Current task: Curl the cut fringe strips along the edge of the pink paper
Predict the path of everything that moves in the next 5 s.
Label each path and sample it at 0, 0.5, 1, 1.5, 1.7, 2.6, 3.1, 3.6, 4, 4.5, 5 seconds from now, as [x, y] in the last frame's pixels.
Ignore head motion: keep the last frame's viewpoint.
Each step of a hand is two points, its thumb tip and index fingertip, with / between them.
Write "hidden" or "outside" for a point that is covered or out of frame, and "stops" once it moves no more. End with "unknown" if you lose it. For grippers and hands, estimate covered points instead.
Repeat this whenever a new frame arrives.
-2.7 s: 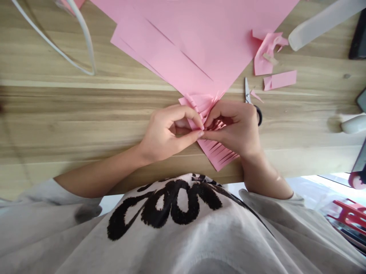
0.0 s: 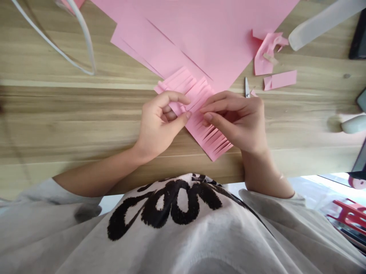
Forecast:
left hand: [195, 114]/[189, 107] [192, 114]/[189, 106] [195, 117]/[190, 105] [193, 118]/[190, 105] [193, 118]/[190, 105] [191, 121]/[193, 107] stops
right hand: [202, 116]/[200, 116] [201, 116]/[200, 114] [204, 113]/[201, 109] [207, 111]/[203, 107] [208, 109]/[203, 107] [202, 119]/[205, 114] [209, 112]/[205, 109] [202, 118]/[204, 119] [206, 114]/[203, 113] [204, 118]/[202, 119] [208, 117]/[201, 114]

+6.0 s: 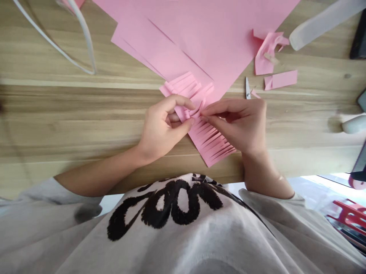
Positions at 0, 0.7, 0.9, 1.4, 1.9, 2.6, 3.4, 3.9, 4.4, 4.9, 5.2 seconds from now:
fringed pink paper strip: [197, 119] [198, 119] [197, 118] [198, 119] [198, 119] [198, 118] [202, 124] [205, 127] [204, 128] [199, 116] [199, 111]
left hand: [194, 122]/[197, 110] [194, 122]/[197, 110] [194, 121]/[196, 109] [196, 123]/[198, 113] [196, 123]/[198, 112] [195, 120]/[196, 110] [196, 129]/[203, 118] [200, 134]/[206, 120] [203, 135]/[203, 119] [195, 121]/[195, 109] [192, 114]/[197, 108]
right hand: [205, 117]/[202, 116] [201, 121]/[201, 122] [202, 122]/[200, 121] [203, 121]/[200, 121] [201, 123]/[200, 123] [201, 124]/[198, 123] [198, 127]/[202, 130] [192, 132]/[212, 133] [188, 136]/[212, 133] [202, 112]/[206, 116] [225, 102]/[210, 98]

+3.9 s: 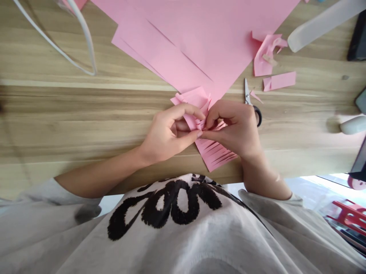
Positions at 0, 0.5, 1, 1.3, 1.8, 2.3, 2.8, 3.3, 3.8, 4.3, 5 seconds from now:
fringed pink paper strip: [204, 128] [203, 129] [199, 117] [198, 112] stops
left hand: [199, 134]/[206, 121] [202, 135]/[203, 120] [195, 121]/[194, 110] [192, 115]/[197, 109] [194, 116]/[196, 109] [195, 118]/[196, 108] [197, 122]/[196, 107] [196, 120]/[196, 107] [198, 122]/[196, 107] [197, 122]/[197, 107] [194, 118]/[197, 106]
right hand: [191, 133]/[211, 134] [188, 137]/[211, 134] [201, 113]/[206, 116] [224, 103]/[209, 99] [227, 97]/[214, 97] [211, 110]/[209, 112] [207, 114]/[206, 115] [200, 121]/[201, 117] [210, 110]/[200, 112] [204, 114]/[202, 112] [206, 112]/[204, 109]

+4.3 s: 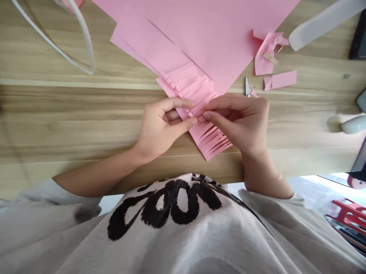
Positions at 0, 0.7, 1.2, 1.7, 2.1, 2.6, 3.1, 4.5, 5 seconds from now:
left hand: [197, 122]/[197, 107] [194, 118]/[197, 106] [195, 119]/[196, 107] [194, 118]/[197, 107] [195, 120]/[197, 108] [195, 120]/[198, 109] [195, 120]/[198, 109] [198, 122]/[199, 112] [196, 124]/[200, 114]
right hand: [204, 114]/[203, 111] [206, 111]/[204, 109] [206, 110]/[207, 106] [210, 105]/[209, 101] [204, 117]/[206, 114] [208, 112]/[209, 108] [206, 113]/[205, 109] [207, 115]/[207, 112] [201, 122]/[206, 121]

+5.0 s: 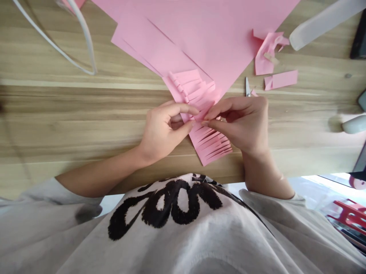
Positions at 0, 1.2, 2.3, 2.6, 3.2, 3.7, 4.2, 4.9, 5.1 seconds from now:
right hand: [201, 122]/[206, 120] [201, 123]/[207, 122] [204, 118]/[204, 117] [209, 116]/[202, 113] [203, 120]/[204, 119] [203, 119]/[201, 118] [204, 122]/[201, 123] stops

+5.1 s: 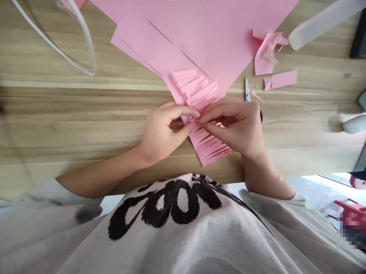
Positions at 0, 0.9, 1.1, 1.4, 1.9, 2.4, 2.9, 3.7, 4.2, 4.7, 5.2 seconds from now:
fringed pink paper strip: [200, 118] [201, 116] [201, 116] [200, 117] [201, 118] [203, 121] [205, 123] [205, 123] [206, 123] [201, 115] [200, 113]
left hand: [196, 124]/[202, 118] [195, 124]/[203, 119] [195, 124]/[202, 117] [196, 125]/[202, 117] [196, 127]/[203, 119] [199, 131]/[206, 121] [201, 133]/[208, 124] [200, 130]/[206, 125] [202, 129]/[207, 126] [199, 119]/[200, 116] [195, 116]/[198, 113]
right hand: [202, 124]/[199, 126] [200, 124]/[198, 127] [200, 125]/[197, 126] [204, 123]/[198, 125] [202, 123]/[198, 127] [198, 127]/[202, 130] [191, 131]/[214, 134] [190, 130]/[216, 134] [188, 131]/[216, 134] [200, 125]/[206, 113] [206, 108]/[211, 110]

